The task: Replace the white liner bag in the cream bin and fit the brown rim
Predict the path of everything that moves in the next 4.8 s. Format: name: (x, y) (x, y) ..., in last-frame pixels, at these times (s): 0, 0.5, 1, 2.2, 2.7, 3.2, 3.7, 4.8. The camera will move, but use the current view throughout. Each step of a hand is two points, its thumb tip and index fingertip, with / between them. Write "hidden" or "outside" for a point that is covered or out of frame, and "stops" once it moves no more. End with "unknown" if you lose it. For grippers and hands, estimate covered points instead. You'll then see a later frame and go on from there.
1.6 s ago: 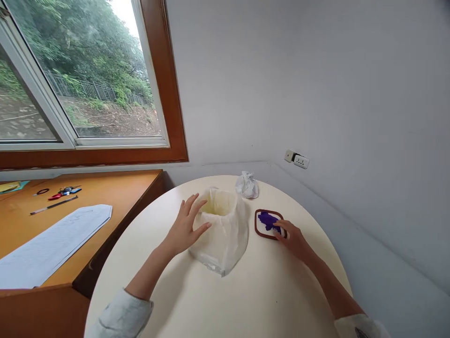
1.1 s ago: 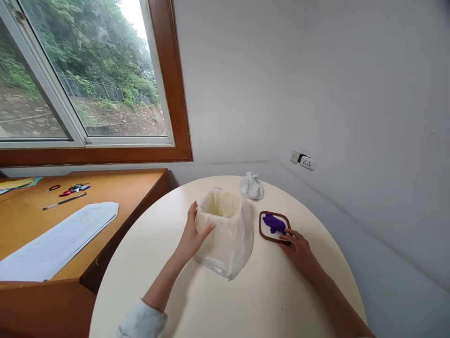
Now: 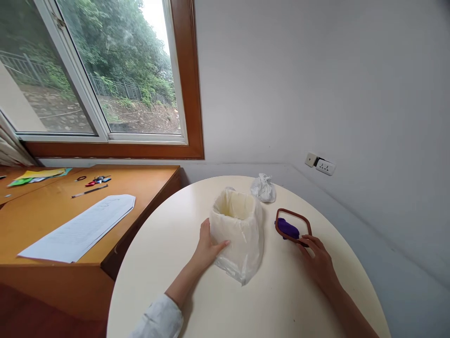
cream bin: (234, 227) (234, 228) (234, 228) (236, 222) (232, 227) (232, 227) (225, 228) (224, 230)
white liner bag: (238, 240) (237, 239) (238, 242) (239, 239) (228, 242) (228, 242) (223, 242) (222, 247)
brown bin rim: (293, 227) (291, 229) (293, 198) (266, 174) (250, 186) (240, 197) (187, 175) (224, 196)
left hand: (228, 239)/(216, 219) (214, 220)/(212, 210) (213, 201)/(214, 195) (253, 222)/(256, 216) (223, 198)/(226, 185) (216, 204)/(220, 203) (186, 194)/(187, 198) (218, 207)/(210, 213)
right hand: (301, 245)/(298, 241) (300, 245)/(296, 242) (301, 218)/(298, 213) (277, 194)/(272, 189) (271, 203)/(263, 201) (270, 196)/(262, 191) (232, 210)/(235, 222) (252, 189)/(244, 178)

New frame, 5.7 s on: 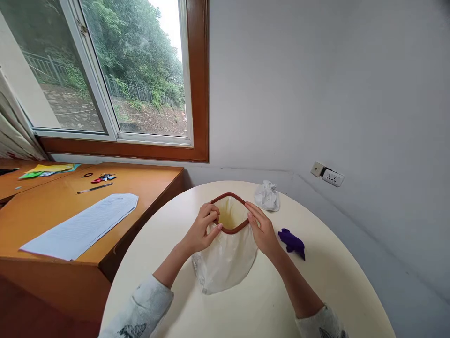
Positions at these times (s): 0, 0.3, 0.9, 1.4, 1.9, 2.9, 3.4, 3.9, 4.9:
cream bin: (227, 237) (227, 237) (227, 237) (227, 237) (227, 237) (227, 237) (227, 238) (240, 250) (288, 230)
white liner bag: (224, 255) (224, 255) (224, 255) (224, 255) (224, 255) (224, 255) (227, 256) (247, 269) (292, 242)
brown bin rim: (229, 213) (229, 214) (229, 214) (230, 215) (229, 216) (232, 215) (228, 216) (239, 225) (287, 211)
purple cloth: (292, 242) (292, 242) (292, 242) (292, 242) (292, 242) (292, 242) (294, 247) (314, 284) (337, 312)
left hand: (221, 224)/(219, 227) (221, 222)/(220, 227) (221, 220)/(220, 230) (219, 219)/(221, 203) (218, 221)/(219, 203) (223, 224)/(226, 209) (211, 226)/(217, 215) (216, 245)/(226, 238) (306, 231)/(305, 228)
right hand: (249, 214)/(244, 203) (250, 214)/(243, 205) (246, 210)/(239, 197) (249, 211)/(241, 198) (249, 215)/(240, 200) (276, 228)/(271, 214) (294, 253)/(288, 243) (312, 289)/(306, 275) (339, 324)/(327, 305)

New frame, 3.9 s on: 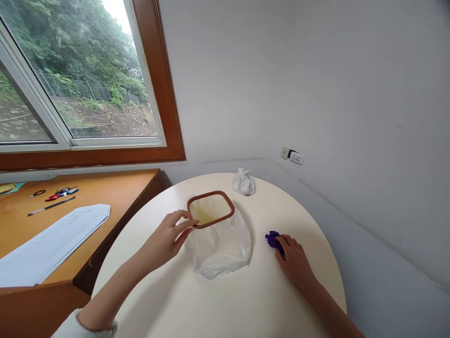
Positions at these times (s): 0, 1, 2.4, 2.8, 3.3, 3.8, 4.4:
cream bin: (214, 230) (255, 205) (255, 209) (255, 209) (255, 209) (255, 209) (270, 205)
white liner bag: (220, 242) (258, 214) (252, 216) (253, 219) (255, 222) (257, 221) (274, 215)
brown bin rim: (211, 209) (253, 191) (255, 191) (255, 191) (255, 191) (255, 191) (269, 189)
purple cloth: (275, 241) (289, 257) (289, 257) (288, 257) (289, 258) (289, 258) (293, 260)
left hand: (190, 229)/(200, 222) (268, 203)/(267, 201) (229, 224)/(236, 219) (232, 222)/(231, 220) (234, 232)/(231, 234) (245, 210)/(243, 191) (272, 207)/(269, 202)
right hand: (279, 248)/(275, 239) (298, 267)/(290, 257) (297, 266)/(289, 256) (297, 266)/(289, 255) (297, 266)/(289, 255) (298, 266)/(289, 255) (304, 266)/(295, 258)

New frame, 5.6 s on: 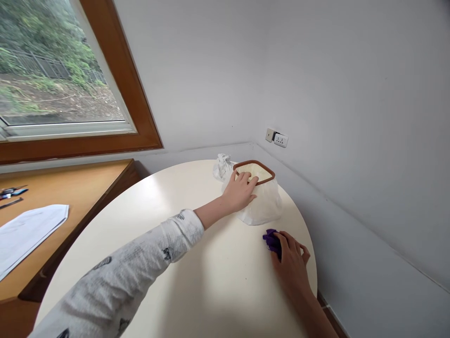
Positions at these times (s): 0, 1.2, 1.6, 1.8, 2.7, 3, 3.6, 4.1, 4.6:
purple cloth: (273, 241) (270, 245) (279, 248) stops
left hand: (256, 195)/(257, 181) (181, 254)/(189, 240) (161, 269)/(168, 243) (169, 264)/(173, 238) (174, 258)/(177, 234) (175, 258)/(178, 234) unknown
right hand: (279, 252)/(275, 236) (263, 250)/(262, 234) (216, 241)/(216, 242) (198, 250)/(193, 231) unknown

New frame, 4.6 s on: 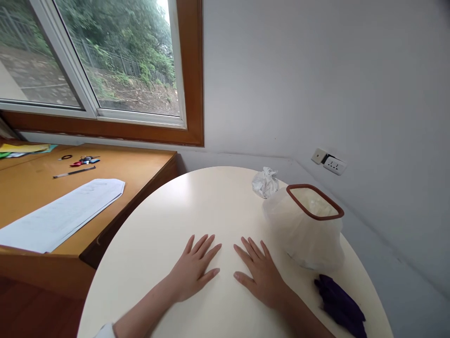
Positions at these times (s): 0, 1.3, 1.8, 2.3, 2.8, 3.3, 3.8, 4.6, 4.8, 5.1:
cream bin: (309, 223) (309, 223) (309, 223) (309, 223) (309, 223) (309, 223) (309, 223) (302, 226) (296, 234) (261, 249)
white liner bag: (305, 234) (305, 234) (305, 234) (305, 234) (305, 234) (305, 234) (305, 234) (298, 236) (292, 244) (258, 260)
brown bin rim: (315, 202) (315, 202) (315, 202) (315, 202) (315, 202) (315, 202) (315, 202) (310, 204) (304, 210) (267, 222)
left hand: (215, 272)/(222, 246) (215, 272)/(220, 249) (214, 273)/(219, 250) (214, 273)/(219, 251) (213, 273)/(219, 251) (212, 272)/(218, 252) (210, 269)/(218, 252) (208, 269)/(216, 253) (208, 269)/(216, 254) (210, 273)/(209, 237)
right hand: (238, 274)/(235, 247) (237, 276)/(235, 249) (238, 279)/(236, 251) (239, 276)/(236, 252) (239, 278)/(235, 252) (240, 275)/(236, 253) (276, 255)/(269, 250) (307, 223)/(304, 222) (301, 231)/(299, 233) (270, 249)/(271, 258)

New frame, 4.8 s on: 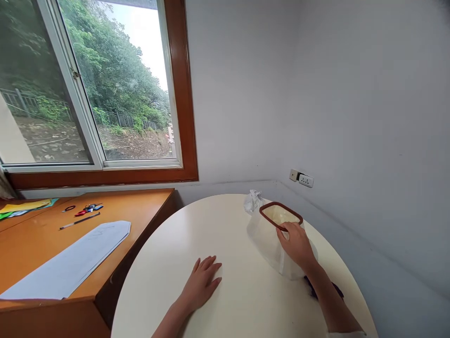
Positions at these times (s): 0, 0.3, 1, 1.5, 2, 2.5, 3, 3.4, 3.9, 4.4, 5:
cream bin: (280, 236) (254, 248) (223, 259) (221, 260) (220, 260) (220, 259) (221, 259) (220, 254) stops
white liner bag: (280, 245) (254, 259) (230, 270) (229, 271) (229, 271) (229, 271) (229, 269) (227, 263) stops
brown bin rim: (281, 216) (255, 227) (220, 243) (217, 244) (216, 243) (215, 242) (232, 214) (259, 206) (273, 205) (278, 204) (282, 229)
left hand: (218, 278)/(222, 266) (220, 278)/(215, 250) (216, 284)/(210, 241) (219, 281)/(208, 243) (219, 280)/(208, 242) (219, 283)/(209, 244) (218, 283)/(208, 247) (217, 278)/(205, 246) (217, 276)/(202, 245) stops
right hand: (279, 229)/(279, 233) (258, 242)/(259, 248) (237, 257)/(240, 262) (232, 262)/(230, 261) (232, 257)/(232, 260) (230, 252)/(230, 256) (244, 236)/(241, 238) (269, 228)/(266, 229) (279, 226)/(278, 226) (283, 225)/(282, 226) (280, 239)/(282, 242)

